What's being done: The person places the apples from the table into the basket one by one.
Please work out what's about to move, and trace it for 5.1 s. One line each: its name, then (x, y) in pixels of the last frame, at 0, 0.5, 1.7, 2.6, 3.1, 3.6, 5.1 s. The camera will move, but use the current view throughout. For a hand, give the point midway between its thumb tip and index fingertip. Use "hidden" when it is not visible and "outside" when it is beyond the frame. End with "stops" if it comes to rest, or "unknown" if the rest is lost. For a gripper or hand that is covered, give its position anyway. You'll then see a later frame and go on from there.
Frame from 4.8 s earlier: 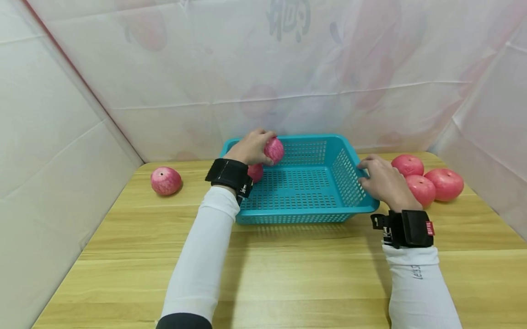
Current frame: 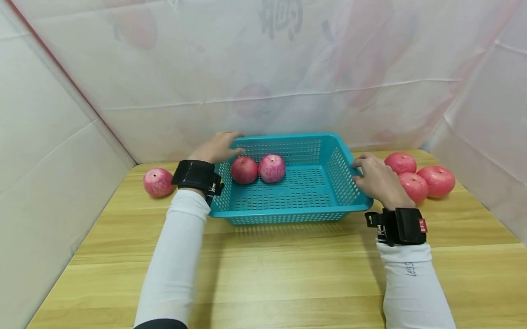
left hand: (248, 143) (241, 139) (221, 143) (204, 149) (193, 148) (178, 150) (169, 174)

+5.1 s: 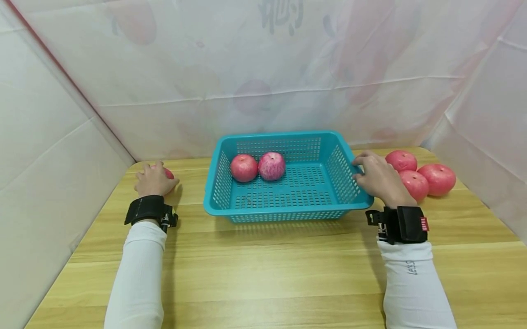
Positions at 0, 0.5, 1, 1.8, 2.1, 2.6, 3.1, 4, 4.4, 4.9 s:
pink striped apple: (161, 180) (161, 180) (161, 179) (160, 179) (163, 177) (171, 160) (177, 150) (188, 138) (194, 133) (203, 129)
left hand: (169, 172) (168, 173) (168, 174) (169, 174) (170, 170) (178, 156) (182, 145) (192, 134) (198, 129) (208, 124)

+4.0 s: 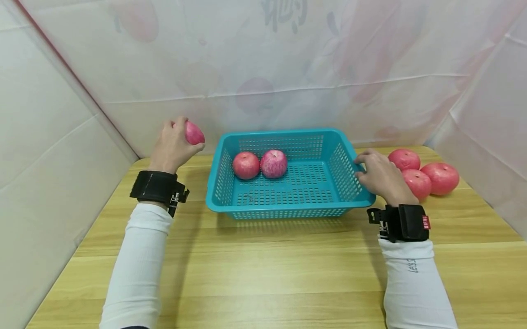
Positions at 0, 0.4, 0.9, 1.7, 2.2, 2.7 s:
pink striped apple: (191, 135) (197, 131) (205, 126) (219, 123) (229, 122) (240, 124)
left hand: (194, 132) (200, 127) (210, 121) (224, 117) (235, 118) (247, 121)

